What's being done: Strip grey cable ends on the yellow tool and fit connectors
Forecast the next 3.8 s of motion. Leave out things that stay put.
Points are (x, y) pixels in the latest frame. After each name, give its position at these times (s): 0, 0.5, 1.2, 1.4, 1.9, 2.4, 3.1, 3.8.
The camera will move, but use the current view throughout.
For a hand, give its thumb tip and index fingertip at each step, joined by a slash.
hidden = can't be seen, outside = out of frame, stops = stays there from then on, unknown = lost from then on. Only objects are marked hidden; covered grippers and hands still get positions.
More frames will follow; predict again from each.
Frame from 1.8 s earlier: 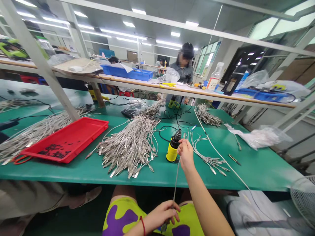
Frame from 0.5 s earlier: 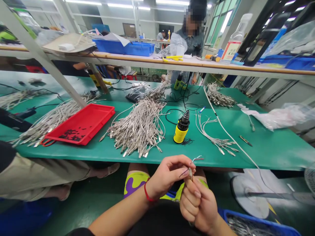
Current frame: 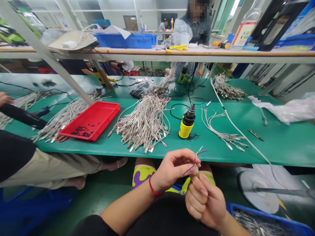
grey braided cable: (197, 172) (198, 176) (198, 176) (197, 175) (196, 174) (196, 173) (193, 172) (188, 166)
left hand: (198, 170)/(198, 165) (199, 175)/(198, 169) (198, 167)/(196, 167) (197, 166)/(196, 165) (196, 164)/(195, 158) (195, 165)/(193, 153) (192, 165)/(191, 153) (184, 165)/(180, 159)
right hand: (199, 174)/(204, 194) (199, 177)/(203, 201) (199, 179)/(202, 204) (199, 179)/(201, 202) (199, 177)/(203, 198) (198, 178)/(206, 197) (195, 178)/(192, 189) (186, 175)/(182, 170)

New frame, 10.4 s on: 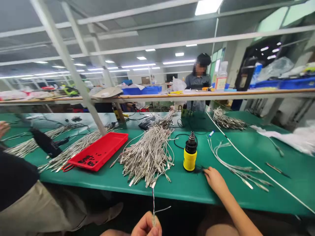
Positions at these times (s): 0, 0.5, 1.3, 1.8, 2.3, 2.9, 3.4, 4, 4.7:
grey braided cable: hidden hidden (162, 219) (161, 233) (157, 235) (157, 234) (155, 231) (157, 229) (159, 229)
thin black heat-shrink tube: hidden hidden (202, 205) (195, 219) (189, 220) (183, 218) (179, 218) (179, 216) (181, 215)
right hand: (206, 174)/(202, 173) (205, 176)/(205, 176) (197, 205)/(196, 203) (195, 221)/(195, 218) (190, 221)/(191, 221) (190, 218)/(190, 214) (188, 218)/(189, 212) (188, 215)/(189, 209) (189, 214)/(191, 206)

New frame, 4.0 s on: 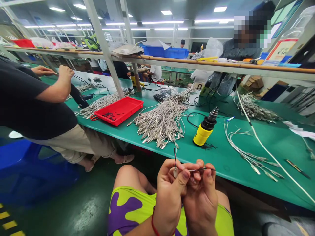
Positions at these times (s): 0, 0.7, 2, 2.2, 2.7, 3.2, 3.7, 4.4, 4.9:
grey braided cable: (176, 172) (177, 173) (181, 166) (183, 165) (182, 163) (179, 167) (189, 175) (195, 185) (212, 205)
thin black heat-shrink tube: (197, 170) (198, 170) (190, 166) (189, 166) (187, 165) hidden hidden hidden hidden
left hand: (189, 172)/(182, 169) (190, 171)/(184, 170) (180, 165)/(181, 165) (182, 166)/(181, 168) (181, 163)/(182, 165) (179, 160)/(181, 163) (187, 164)/(189, 170) (195, 185)/(195, 177) (221, 202)/(222, 200)
right hand: (208, 172)/(208, 169) (208, 171)/(208, 167) (191, 170)/(194, 170) (190, 170)/(193, 171) (190, 169)/(192, 169) (204, 180)/(197, 161) (195, 168)/(191, 160) (204, 185)/(198, 175) (234, 203)/(225, 195)

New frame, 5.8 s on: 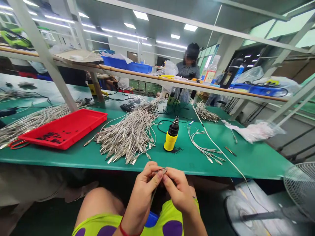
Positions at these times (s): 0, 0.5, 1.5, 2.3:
grey braided cable: (157, 187) (164, 184) (161, 216) (162, 214)
left hand: (163, 173)/(163, 174) (164, 182)/(164, 176) (165, 184)/(164, 183) (167, 182)/(166, 180)
right hand: (163, 177)/(160, 185) (165, 186)/(160, 206) (166, 196)/(163, 213) (168, 194)/(165, 209)

